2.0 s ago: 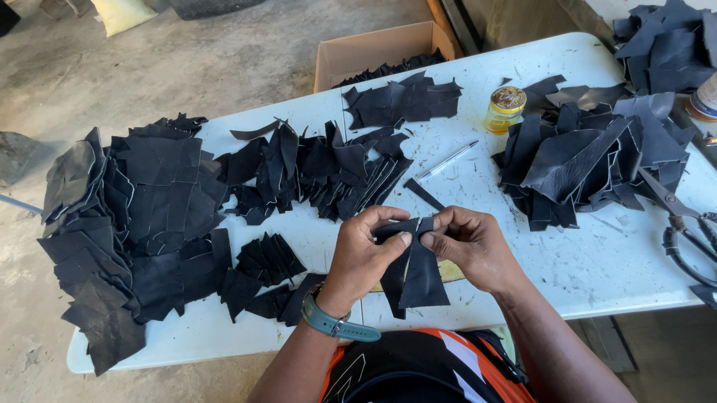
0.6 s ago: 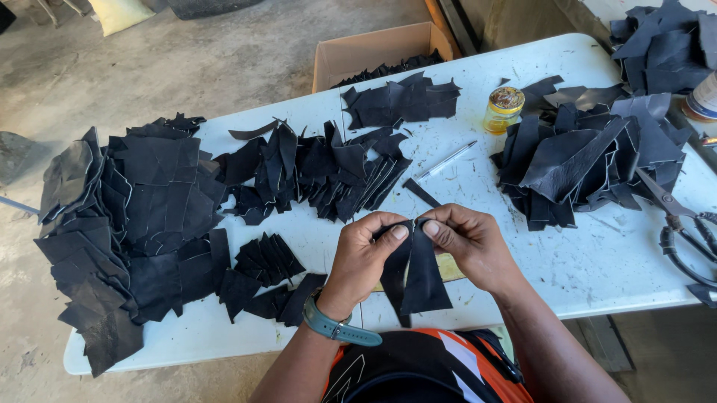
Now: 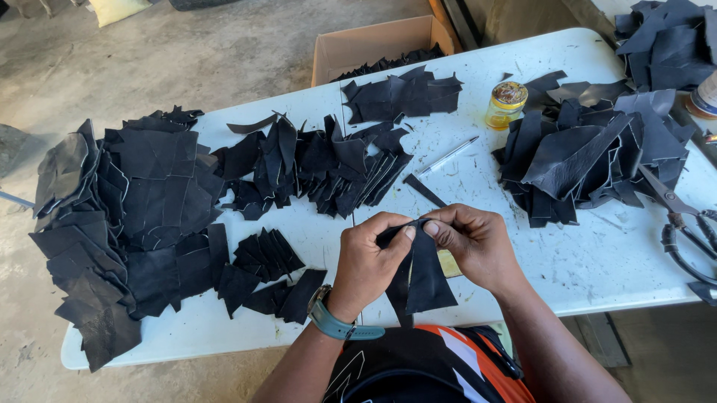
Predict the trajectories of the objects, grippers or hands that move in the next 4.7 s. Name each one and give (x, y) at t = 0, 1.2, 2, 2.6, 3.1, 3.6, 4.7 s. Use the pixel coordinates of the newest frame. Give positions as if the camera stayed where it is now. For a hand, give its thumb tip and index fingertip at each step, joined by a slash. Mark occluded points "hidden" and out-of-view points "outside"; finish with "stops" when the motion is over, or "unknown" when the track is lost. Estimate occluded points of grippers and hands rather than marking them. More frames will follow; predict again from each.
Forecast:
joined black leather panel: (416, 269) (423, 260) (416, 253) (414, 260) (413, 242) (417, 243) (416, 250)
left hand: (413, 230)/(415, 226) (405, 239)/(388, 202) (404, 240)/(395, 203) (406, 244)/(390, 207) (405, 237)/(385, 201) (412, 253)/(426, 233) (412, 261)/(420, 242)
right hand: (431, 225)/(424, 222) (437, 231)/(423, 239) (433, 240)/(421, 246) (426, 246)/(442, 264) (423, 231)/(430, 244) (432, 258)/(419, 238) (424, 263)/(422, 254)

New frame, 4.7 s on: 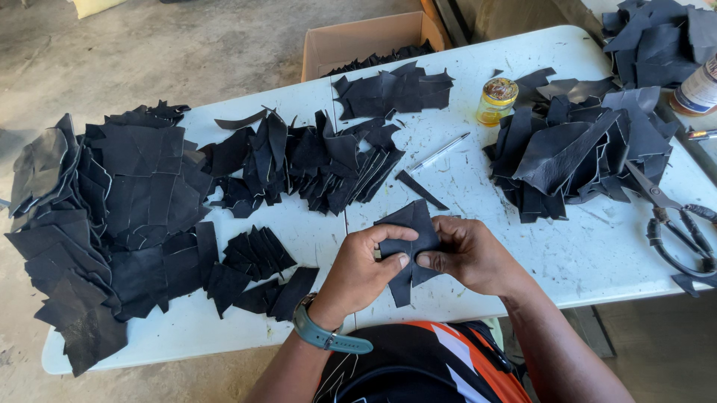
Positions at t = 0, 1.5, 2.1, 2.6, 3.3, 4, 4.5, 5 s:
joined black leather panel: (409, 246) (417, 228) (421, 227) (421, 225) (414, 214) (421, 209) (426, 243) (475, 207)
left hand: (404, 258)/(413, 239) (410, 251)/(417, 227) (418, 247)/(422, 222) (411, 263)/(420, 217) (407, 244)/(379, 195) (415, 223)/(415, 212) (414, 223)/(415, 211) (445, 174)/(443, 159)
right hand: (417, 259)/(415, 250) (428, 253)/(419, 226) (426, 257)/(420, 225) (430, 259)/(422, 216) (420, 249)/(425, 218) (433, 225)/(425, 223) (435, 225)/(425, 226) (487, 211)/(474, 209)

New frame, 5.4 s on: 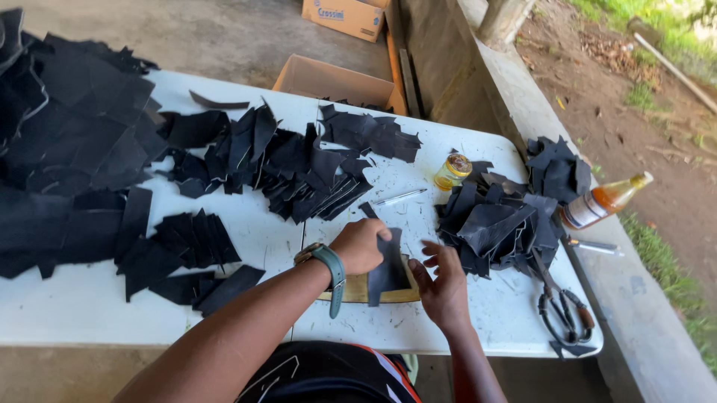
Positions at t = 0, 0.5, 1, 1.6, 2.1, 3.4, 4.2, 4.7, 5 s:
joined black leather panel: (385, 264) (370, 266) stops
left hand: (378, 254)/(387, 238) (362, 278)/(368, 242) (362, 282)/(370, 246) (362, 280)/(369, 245) (362, 280)/(368, 247) (362, 278)/(370, 242) (362, 280)/(367, 236) stops
right hand: (413, 264)/(422, 248) (382, 278)/(378, 277) (382, 267)/(381, 268) (384, 270)/(381, 272) (385, 278)/(382, 277) (381, 257)/(380, 258) (382, 256)/(379, 257) (380, 278)/(377, 278) (389, 312)/(386, 309)

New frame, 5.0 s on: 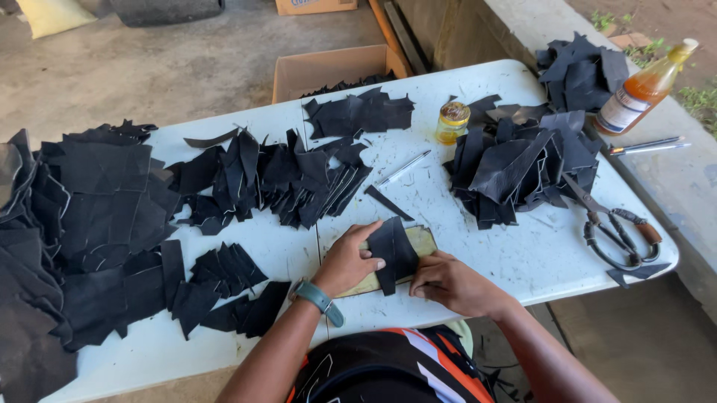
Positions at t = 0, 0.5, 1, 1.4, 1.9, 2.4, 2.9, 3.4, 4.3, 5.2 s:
joined black leather panel: (392, 251) (389, 249) (389, 241) (386, 245) (386, 248) (393, 245) (394, 242) (368, 230) (336, 239) (376, 232)
yellowish rectangular board: (379, 265) (379, 265) (379, 265) (379, 265) (379, 265) (379, 265) (379, 265) (385, 258) (409, 241) (422, 260)
left hand: (383, 259)/(383, 217) (385, 261)/(382, 221) (383, 258)/(384, 223) (388, 259)/(384, 220) (384, 260)/(383, 222) (383, 256)/(386, 226) (382, 259)/(385, 222) (356, 242)/(349, 208) (331, 248)/(337, 208) (353, 238)/(353, 196)
right hand: (417, 292)/(414, 289) (399, 261)/(398, 235) (395, 258)/(393, 233) (390, 251)/(396, 224) (376, 242)/(393, 216) (408, 289)/(405, 243) (417, 274)/(407, 240) (404, 259)/(418, 206) (437, 232)/(439, 213) (416, 222)/(416, 192)

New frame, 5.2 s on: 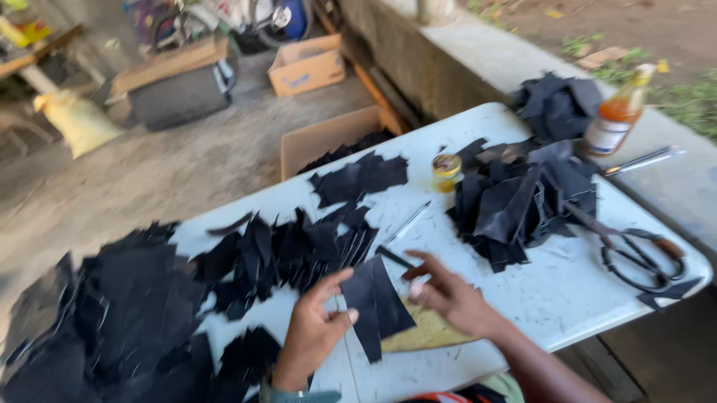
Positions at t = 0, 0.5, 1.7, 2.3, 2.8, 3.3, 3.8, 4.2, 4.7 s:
joined black leather panel: (374, 305) (494, 202) (495, 210) stops
yellowish rectangular board: (426, 325) (420, 323) (396, 340) stops
narrow black leather strip: (394, 257) (394, 257) (370, 253) (361, 262) (366, 263) stops
tapered black leather piece: hidden hidden hidden hidden (335, 226) (373, 310) (354, 333) (371, 337) (367, 333)
pointed black leather piece: hidden hidden hidden hidden hidden hidden (304, 238) (301, 240) (331, 242)
left hand: (354, 312)/(347, 269) (389, 348)/(385, 307) (296, 295)/(289, 281) (267, 301)/(262, 287) (308, 255)/(302, 243) (362, 335)/(353, 293) (346, 338)/(341, 318) (368, 336)/(370, 323) (364, 339)/(358, 310)
right hand: (412, 286)/(407, 254) (489, 204)/(505, 171) (376, 253)/(389, 257) (358, 275)/(363, 256) (332, 231)/(335, 230) (378, 318)/(366, 298) (321, 263)/(327, 242) (324, 260)/(307, 233) (337, 246)/(331, 231)

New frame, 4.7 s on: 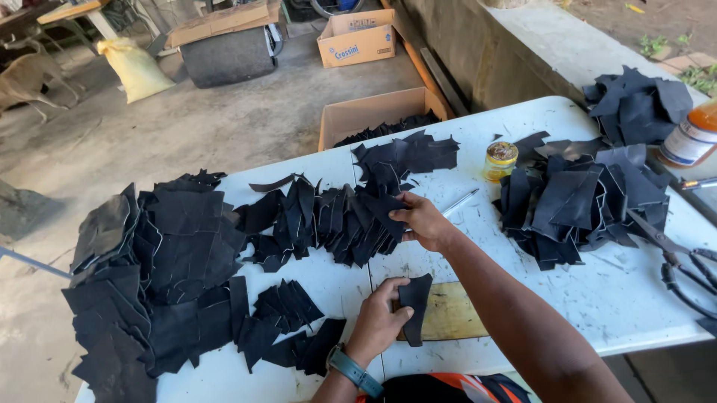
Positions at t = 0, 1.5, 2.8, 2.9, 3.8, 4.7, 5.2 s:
yellowish rectangular board: (451, 311) (451, 311) (450, 276) (449, 275) (443, 271) (429, 262) (439, 255)
tapered black leather piece: (414, 305) (401, 322) (395, 289) (393, 287) (386, 285) (377, 280) (381, 281)
pointed black leather piece: (387, 212) (464, 271) (428, 274) (425, 274) (416, 283) (422, 274) (412, 278)
left hand: (411, 310)/(407, 281) (397, 307)/(390, 300) (399, 287)/(399, 263) (397, 286)/(396, 262) (393, 287)/(386, 252) (380, 283)/(372, 250) (386, 282)/(383, 252)
right hand: (393, 216)/(387, 201) (470, 281)/(472, 277) (445, 284)/(446, 266) (442, 287)/(441, 268) (439, 297)/(434, 285) (443, 291)/(439, 281) (435, 294)/(432, 284)

